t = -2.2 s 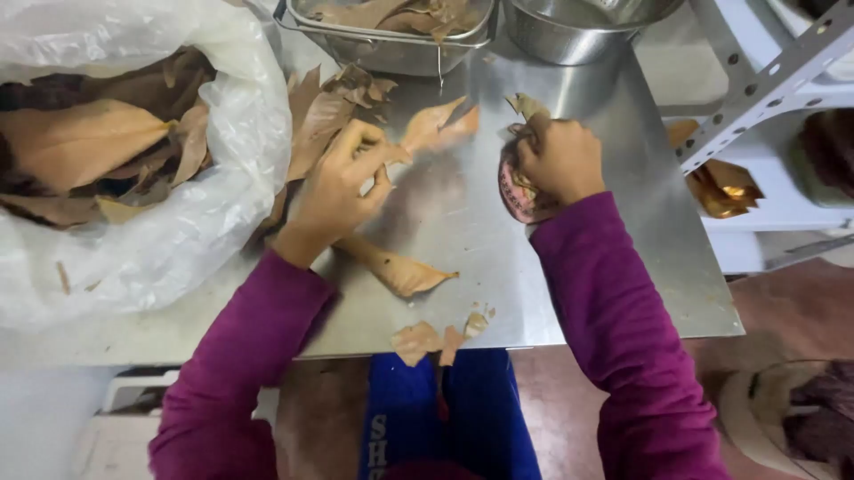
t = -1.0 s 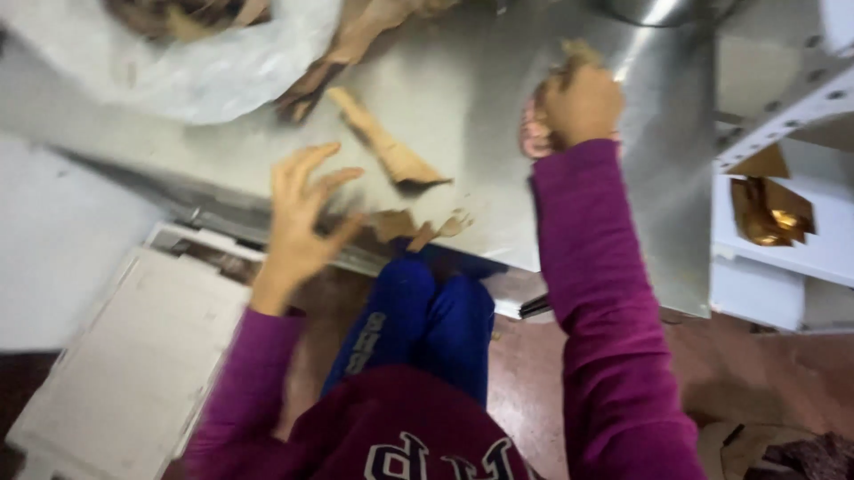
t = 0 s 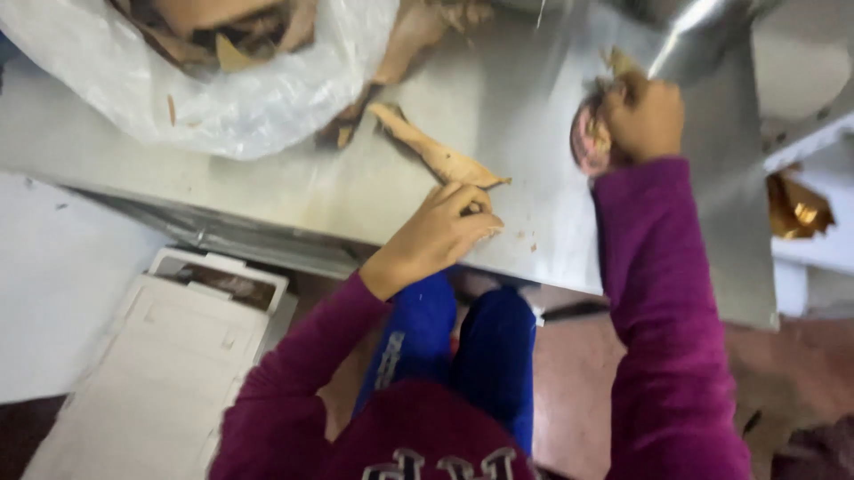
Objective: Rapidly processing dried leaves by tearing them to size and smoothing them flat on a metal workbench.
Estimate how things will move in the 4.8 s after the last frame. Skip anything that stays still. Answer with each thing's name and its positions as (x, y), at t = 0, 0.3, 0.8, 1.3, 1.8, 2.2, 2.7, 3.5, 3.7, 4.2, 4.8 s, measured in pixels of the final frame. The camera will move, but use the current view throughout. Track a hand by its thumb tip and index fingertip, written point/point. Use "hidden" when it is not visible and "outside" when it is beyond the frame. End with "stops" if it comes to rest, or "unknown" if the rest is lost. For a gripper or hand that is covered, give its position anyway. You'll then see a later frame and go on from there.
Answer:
long curled dried leaf: (440, 157) (440, 157) (440, 157) (459, 83) (463, 70) (525, 109) (530, 90) (537, 69) (545, 61) (553, 65) (543, 69)
pink striped cloth: (590, 139) (595, 138) (598, 141) (597, 141) (591, 141) (630, 116) stops
bunch of dried leaf scraps: (474, 209) (512, 148) hidden hidden hidden hidden hidden hidden hidden hidden hidden
left hand: (492, 232)/(493, 232) (516, 166)/(517, 172) (481, 36)/(502, 33) (487, 74)/(459, 78) (471, 46)/(495, 39) (528, 97)/(551, 71) (531, 110)/(533, 64) (502, 81)/(532, 75) (512, 90)/(515, 96) (524, 85)/(530, 91) (515, 71)/(515, 78)
right hand: (615, 91)/(618, 86) (615, 91)/(618, 78) (618, 93)/(618, 81) (616, 93)/(616, 83) (575, 79)/(590, 53) (557, 62)/(553, 99) (553, 70)/(558, 102) (562, 75)/(555, 94) (555, 82)/(545, 92) (556, 63)/(536, 96) (530, 104)/(521, 94)

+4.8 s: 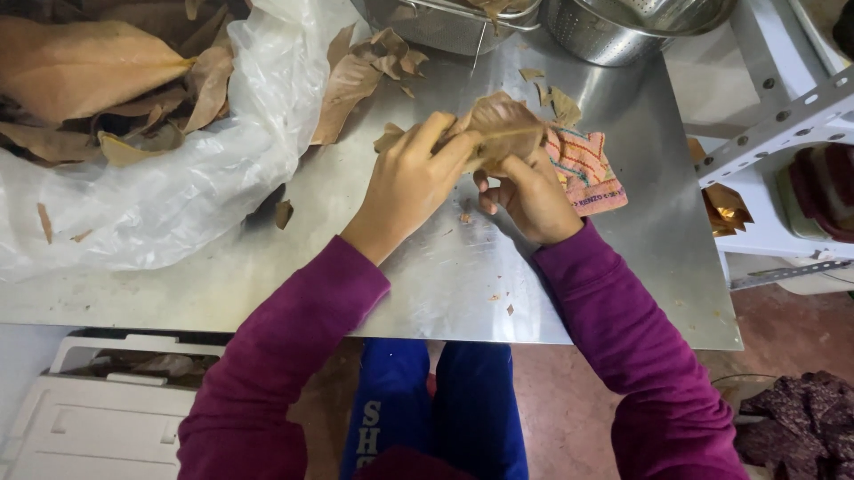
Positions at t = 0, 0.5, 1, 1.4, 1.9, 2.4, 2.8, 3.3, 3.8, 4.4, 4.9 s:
long curled dried leaf: (496, 131) (490, 122) (491, 120) (492, 125) (496, 139) (475, 133) (478, 148) (463, 139) (460, 144) (456, 146) (461, 150)
left hand: (470, 137)/(470, 144) (476, 138)/(471, 137) (481, 145)/(474, 135) (470, 137)/(474, 134) (437, 155)/(493, 118) (431, 153)/(447, 121) (443, 160)/(453, 129) (412, 153)/(447, 132) (410, 155)/(450, 93) (424, 135)/(441, 85) (406, 137)/(459, 86)
right hand: (486, 162)/(474, 152) (484, 138)/(478, 158) (487, 130)/(473, 157) (470, 154)/(469, 165) (477, 164)/(477, 159) (490, 146)/(477, 147) (467, 158)/(457, 168) (464, 158)/(465, 123) (466, 152)/(471, 110) (476, 150)/(474, 113) (482, 149)/(478, 114)

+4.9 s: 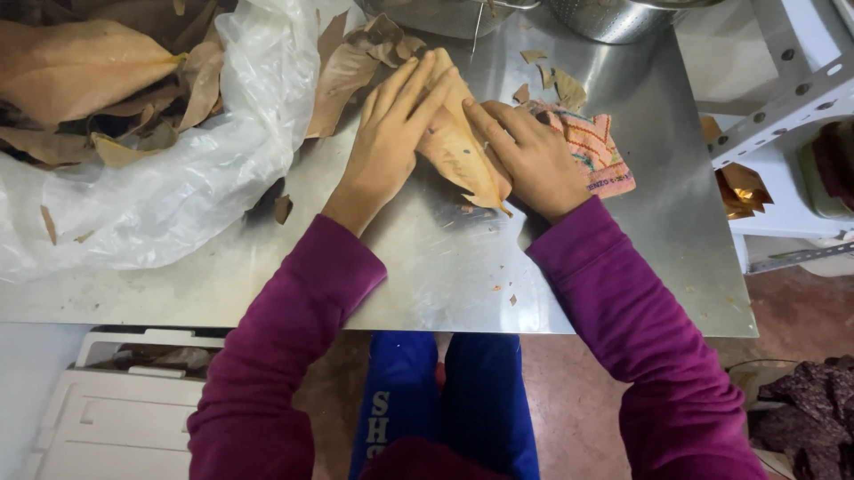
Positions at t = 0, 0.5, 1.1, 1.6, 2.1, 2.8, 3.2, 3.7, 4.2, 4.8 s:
long curled dried leaf: (456, 140) (459, 159) (467, 162) (467, 168) (455, 174) (449, 189) (446, 192) (444, 192) (443, 195) (434, 188)
left hand: (400, 128)/(451, 72) (405, 137)/(461, 100) (413, 141)/(460, 115) (409, 148)/(460, 123) (432, 162)/(452, 133) (436, 163)/(430, 164) (443, 173)/(434, 156) (439, 174)/(441, 162) (438, 169)/(431, 166) (438, 180)/(430, 115)
right hand: (477, 138)/(472, 101) (481, 147)/(458, 115) (510, 141)/(513, 149) (506, 148)/(508, 152) (471, 156)/(478, 144) (454, 177)/(448, 162) (461, 164)/(451, 152) (464, 160)/(459, 156) (457, 138)/(445, 141) (442, 156)/(451, 150)

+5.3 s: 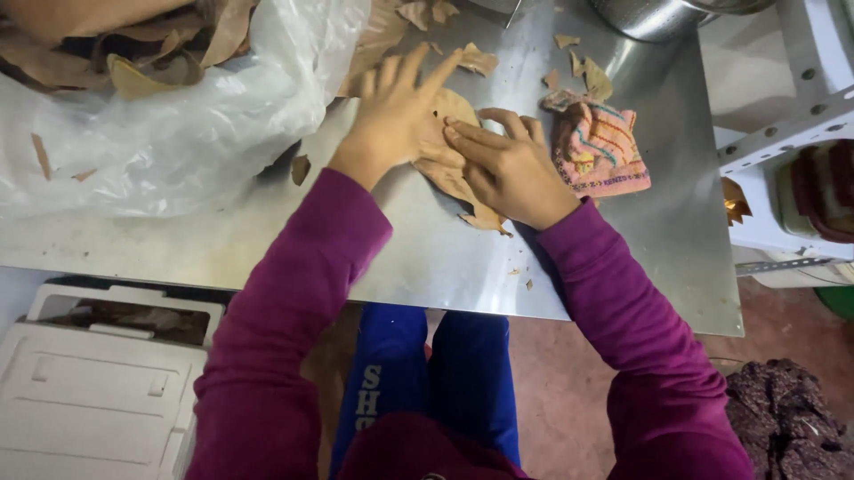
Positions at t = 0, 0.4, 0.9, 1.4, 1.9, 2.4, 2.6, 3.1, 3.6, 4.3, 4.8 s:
long curled dried leaf: (447, 149) (438, 142) (441, 144) (438, 144) (437, 145) (464, 175) (481, 181) (488, 179) (494, 164) (495, 146) (520, 125)
left hand: (461, 169)/(457, 48) (421, 90)/(408, 73) (421, 89)/(414, 71) (412, 82)/(408, 82) (405, 80)/(403, 86) (476, 121)/(499, 104) (496, 139)/(515, 92) (511, 170)/(527, 92) (511, 168)/(520, 85) (457, 99)/(451, 99) (499, 110)/(501, 117)
right hand: (473, 161)/(448, 133) (472, 159)/(447, 138) (474, 160)/(450, 138) (467, 161)/(449, 136) (470, 162)/(449, 137) (483, 159)/(476, 152) (491, 149)/(509, 112) (503, 132)/(501, 116) (506, 152)/(509, 100) (508, 147)/(514, 100) (540, 136)/(544, 88)

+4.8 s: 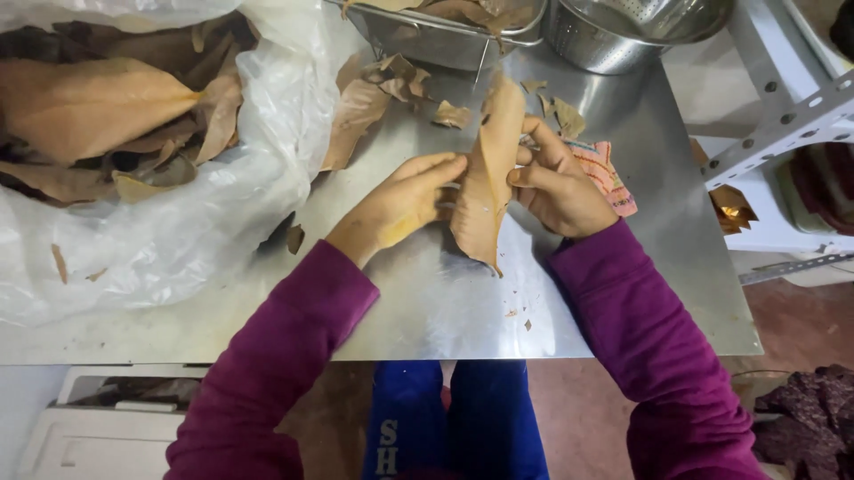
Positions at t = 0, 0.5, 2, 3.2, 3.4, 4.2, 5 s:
long curled dried leaf: (488, 171) (462, 172) (453, 192) (443, 202) (446, 201) (441, 196) (444, 222)
left hand: (465, 160)/(470, 165) (438, 133)/(438, 145) (452, 183)/(429, 155) (438, 216)/(453, 169) (439, 212)/(452, 172) (447, 225)/(449, 172) (444, 237)/(450, 195)
right hand: (509, 178)/(505, 135) (481, 179)/(488, 163) (470, 189)/(484, 171) (470, 216)/(472, 187) (468, 214)/(464, 171) (464, 230)/(467, 190) (445, 198)/(447, 165)

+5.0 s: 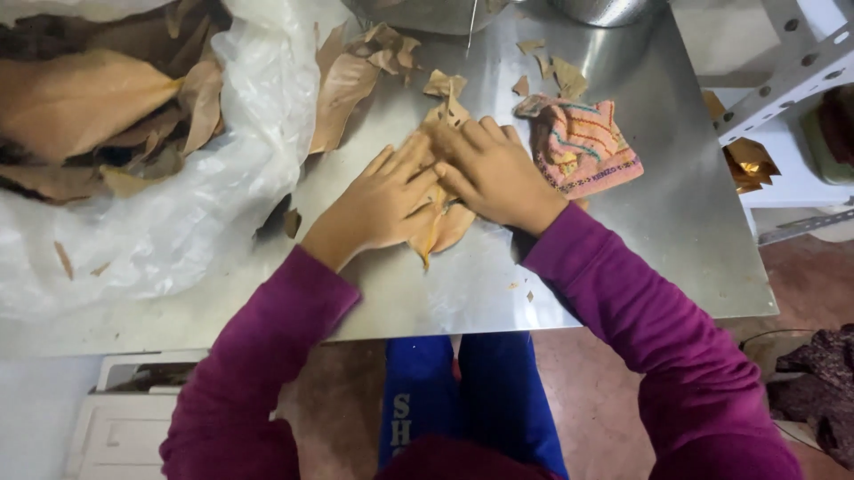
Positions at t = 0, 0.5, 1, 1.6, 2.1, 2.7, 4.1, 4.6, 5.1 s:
long curled dried leaf: (438, 197) (425, 202) (447, 181) (457, 175) (444, 186) (451, 184) (453, 187) (447, 182) (448, 192)
pink striped cloth: (586, 144) (586, 144) (586, 144) (559, 160) (582, 134) (567, 142) (646, 119) (702, 49) (614, 147)
left hand: (439, 212)/(444, 169) (417, 156)/(426, 151) (477, 209)/(454, 144) (451, 190)/(480, 154) (451, 193)/(452, 156) (457, 194)/(475, 144) stops
right hand: (436, 172)/(437, 138) (430, 189)/(436, 147) (448, 175)/(447, 158) (555, 146)/(556, 119) (529, 156)/(518, 144) (590, 87)/(583, 130) (769, 65)/(750, 84) (794, 33)/(781, 20) (661, 110)/(653, 115)

